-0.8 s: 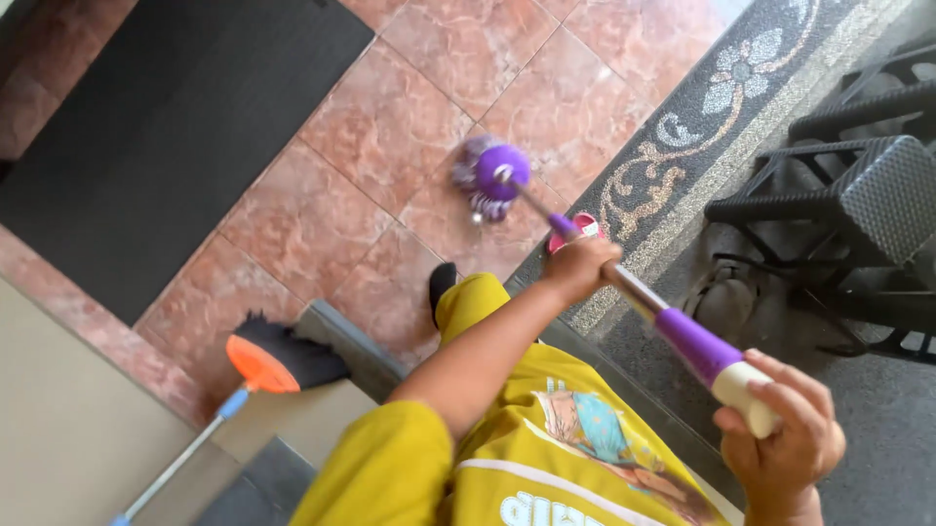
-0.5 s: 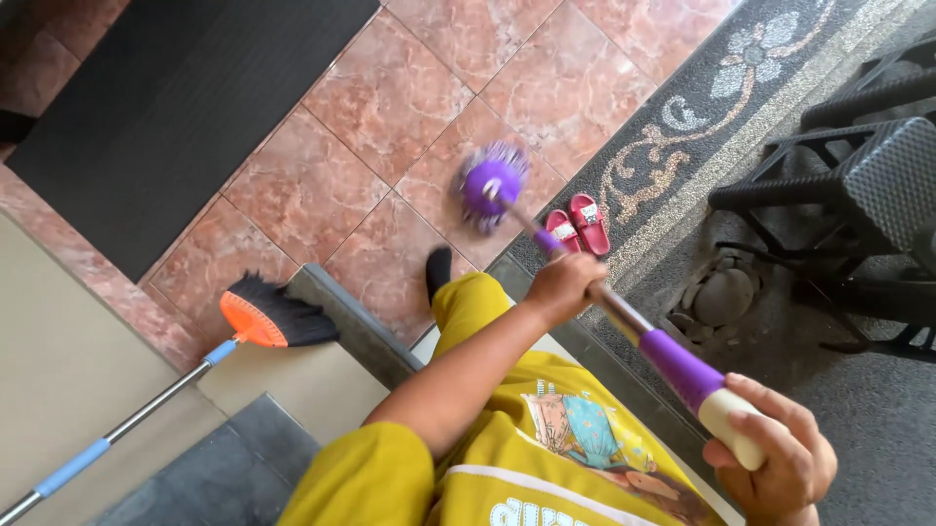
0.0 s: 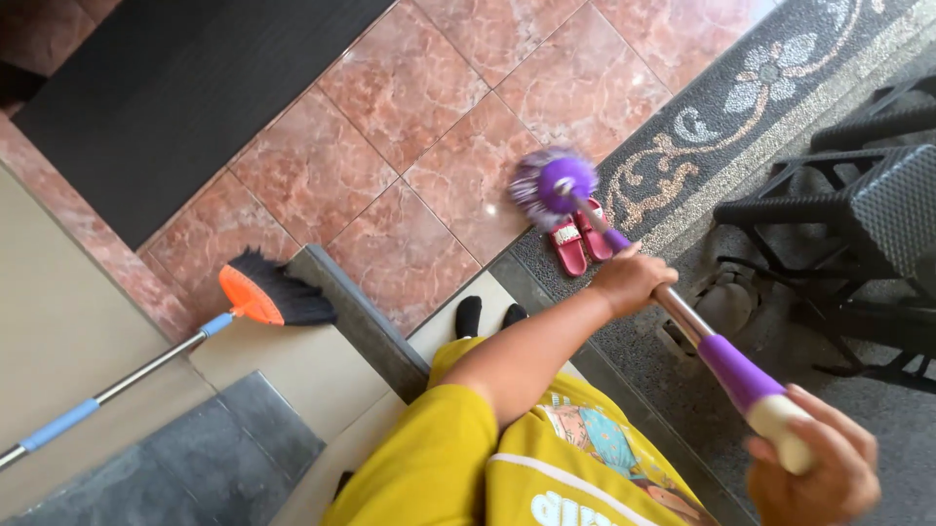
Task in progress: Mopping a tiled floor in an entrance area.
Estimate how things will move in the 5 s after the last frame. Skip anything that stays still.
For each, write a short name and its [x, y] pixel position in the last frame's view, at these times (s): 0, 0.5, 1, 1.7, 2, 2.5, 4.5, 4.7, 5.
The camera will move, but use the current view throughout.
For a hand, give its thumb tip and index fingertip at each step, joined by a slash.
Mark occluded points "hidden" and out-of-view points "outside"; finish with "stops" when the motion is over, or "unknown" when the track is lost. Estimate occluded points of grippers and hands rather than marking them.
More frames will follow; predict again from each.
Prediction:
purple spin mop: [643, 270] [527, 322] [482, 228] [381, 274] [504, 310] [515, 334] hidden outside outside
orange broom with blue and steel handle: [132, 380] [132, 380] [132, 380] [132, 380] [132, 380] [132, 380] [132, 380] [63, 478] [25, 464]
left hand: [665, 291]/[662, 289] [558, 317]/[552, 315] [524, 225]/[519, 231] [427, 259]/[424, 270] [523, 310]/[518, 310] [546, 319]/[541, 326] outside outside outside
right hand: [745, 434]/[792, 423] [661, 423]/[689, 381] [580, 317]/[612, 291] [447, 343]/[459, 298] [713, 355]/[708, 335] [630, 439]/[645, 394] unknown

